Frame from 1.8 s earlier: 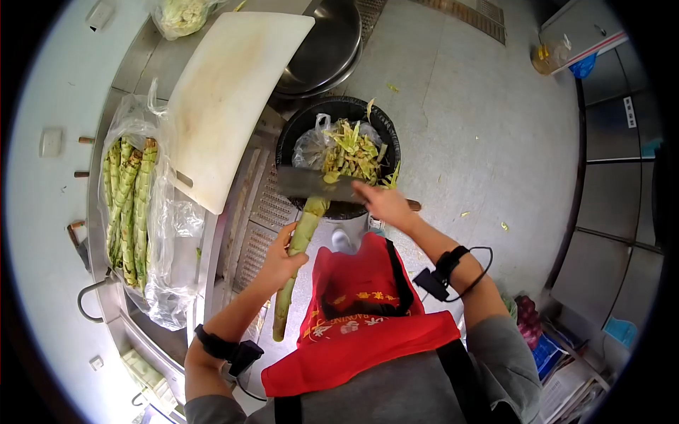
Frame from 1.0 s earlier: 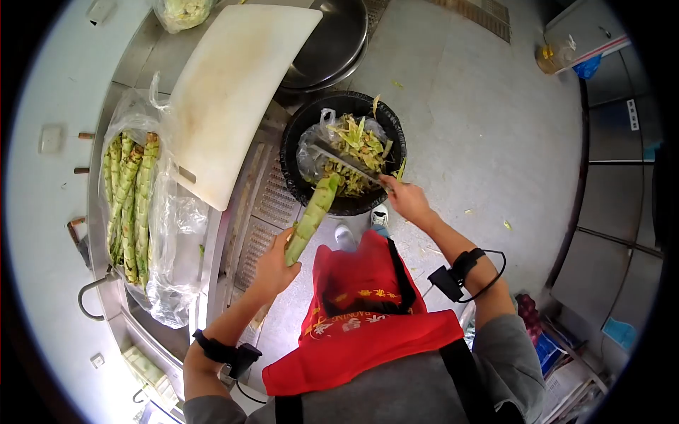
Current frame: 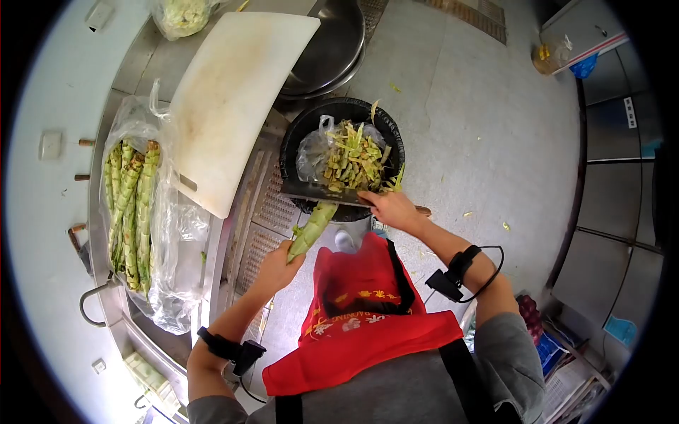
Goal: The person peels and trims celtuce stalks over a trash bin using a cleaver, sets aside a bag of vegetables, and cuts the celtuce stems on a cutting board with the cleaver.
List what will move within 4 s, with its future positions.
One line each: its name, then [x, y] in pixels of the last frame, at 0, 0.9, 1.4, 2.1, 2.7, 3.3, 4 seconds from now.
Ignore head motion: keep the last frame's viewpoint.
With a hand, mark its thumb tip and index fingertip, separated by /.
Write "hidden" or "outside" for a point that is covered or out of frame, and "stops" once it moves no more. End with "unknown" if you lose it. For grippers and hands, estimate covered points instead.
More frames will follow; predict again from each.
steel cleaver: [337, 197] [364, 180] [340, 191] [374, 165] [388, 187] [384, 151] [368, 135]
celtuce stalk: [294, 250] [286, 255] [286, 252] [281, 243] [284, 231] [208, 118] [171, 57]
left hand: [302, 258]/[292, 245] [294, 265]/[287, 247] [296, 264]/[295, 257] [286, 264]/[285, 251] [280, 256]/[271, 233] [172, 109]/[164, 107] [151, 48]/[153, 45]
right hand: [372, 211]/[361, 194] [394, 199]/[385, 186] [377, 207]/[366, 188] [399, 200]/[393, 184] [420, 208]/[418, 202] [404, 182]/[405, 184] [380, 168]/[382, 173]

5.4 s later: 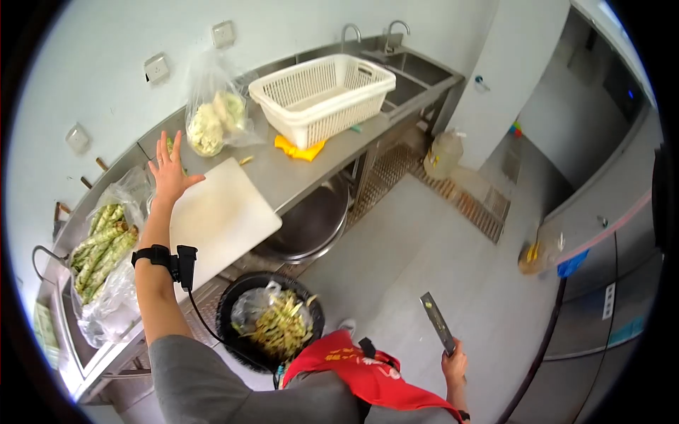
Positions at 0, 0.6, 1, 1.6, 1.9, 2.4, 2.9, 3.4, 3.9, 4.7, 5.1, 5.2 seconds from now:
steel cleaver: [439, 325] [455, 207] [436, 180] [421, 175] [422, 179] [433, 191] [426, 186] [426, 187] [425, 215] [361, 353] outside outside
clear plastic bag of cauliflower: [215, 117] [215, 117] [218, 109] [217, 108] [218, 101] [217, 100] [218, 103] [219, 117] [299, 179] outside outside outside
right hand: [448, 352]/[455, 339] [463, 225]/[466, 214] [447, 197]/[448, 189] [429, 189]/[435, 182] [434, 195]/[437, 188] [444, 209]/[447, 202] [438, 203]/[441, 195] [439, 204]/[440, 197] [445, 227]/[443, 221] [380, 345]/[374, 344] outside outside

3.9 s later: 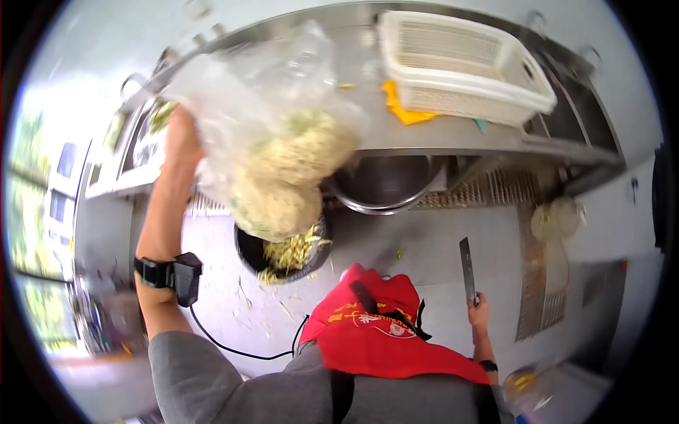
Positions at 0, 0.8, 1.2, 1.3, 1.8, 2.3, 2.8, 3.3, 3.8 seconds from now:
steel cleaver: [468, 272] [303, 320] [228, 365] [218, 374] [198, 397] [193, 422] [201, 422] [221, 409] [251, 394]
clear plastic bag of cauliflower: [274, 159] outside outside outside outside outside outside outside hidden
left hand: [194, 100]/[208, 92] [241, 423]/[245, 419] outside outside outside outside outside outside [192, 409]/[194, 406]
right hand: [471, 301]/[476, 293] [321, 329]/[318, 324] [238, 366]/[235, 358] [225, 375]/[222, 367] [202, 397]/[199, 393] outside outside [233, 421]/[230, 414] [262, 412]/[265, 406]

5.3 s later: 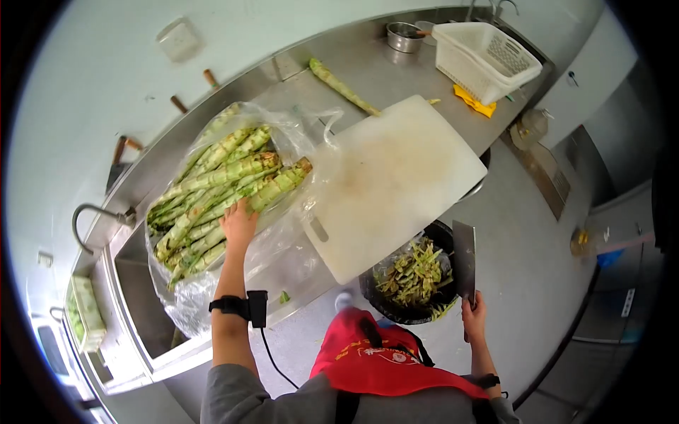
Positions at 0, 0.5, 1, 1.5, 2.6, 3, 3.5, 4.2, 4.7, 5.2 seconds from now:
steel cleaver: [465, 265] [458, 249] [421, 187] [399, 180] [408, 166] [398, 173] [397, 141] [387, 165] [384, 162] [397, 180]
celtuce stalk with leafy tip: [244, 214] [278, 210] [324, 244] [328, 239] [323, 240] [320, 233] [321, 235] [319, 236] [328, 240] [319, 246]
left hand: [256, 215]/[246, 201] [294, 222]/[288, 196] [350, 244]/[348, 216] [348, 243]/[345, 215] [350, 240]/[344, 217] [348, 235]/[340, 213] [347, 235]/[341, 213] [348, 235]/[342, 213] [349, 239]/[342, 214] [346, 246]/[339, 225]
right hand: [464, 300]/[466, 294] [456, 285]/[456, 282] [442, 226]/[443, 217] [428, 216]/[430, 205] [431, 206]/[435, 197] [423, 209]/[426, 200] [421, 189]/[424, 179] [411, 198]/[413, 187] [415, 201]/[418, 192] [420, 215]/[422, 207]

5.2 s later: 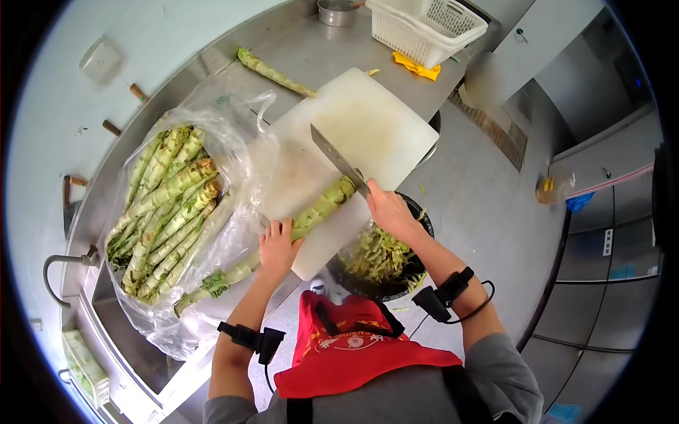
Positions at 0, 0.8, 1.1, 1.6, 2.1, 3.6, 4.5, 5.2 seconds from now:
steel cleaver: [341, 163] [432, 229] [427, 251] [421, 272] [428, 281] [464, 256] [441, 260] [411, 286]
celtuce stalk with leafy tip: [274, 247] [338, 302] [362, 317] [353, 332] [372, 322] [387, 308] [378, 303] [407, 339]
left hand: [301, 241]/[290, 221] [360, 304]/[347, 283] [383, 316]/[368, 299] [373, 331]/[362, 318] [389, 317]/[376, 305] [398, 317]/[384, 303] [390, 303]/[373, 282] [416, 330]/[404, 313]
right hand: [371, 197]/[372, 187] [446, 260]/[441, 251] [445, 280]/[447, 273] [434, 296]/[436, 293] [442, 294]/[443, 289] [469, 287]/[471, 272] [446, 290]/[445, 278] [433, 299]/[435, 286]

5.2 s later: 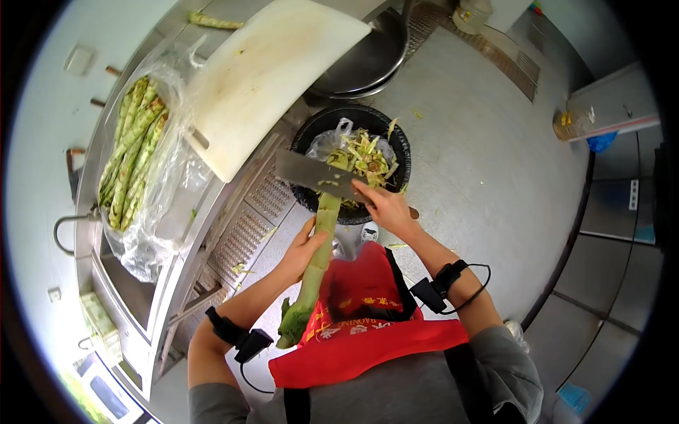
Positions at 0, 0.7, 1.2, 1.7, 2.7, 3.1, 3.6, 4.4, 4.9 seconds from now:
steel cleaver: [327, 180] [329, 194] [320, 199] [354, 165] [323, 202] [315, 218] [352, 180] [317, 216] [327, 194]
celtuce stalk with leafy tip: [319, 249] [317, 258] [315, 256] [312, 260] [298, 258] [306, 259] stops
left hand: [324, 234]/[320, 216] [323, 254]/[321, 230] [319, 252]/[319, 229] [310, 270]/[309, 244] [310, 254]/[306, 245] [315, 250]/[315, 248] [310, 261]/[311, 255] [314, 254]/[316, 254] [306, 257]/[311, 259]
right hand: [367, 204]/[358, 180] [367, 209]/[357, 189] [363, 208]/[353, 189] [379, 192]/[373, 174] [360, 220]/[349, 200] [355, 223]/[338, 206] [380, 203]/[371, 184] [354, 223]/[340, 202] [360, 209]/[351, 190]

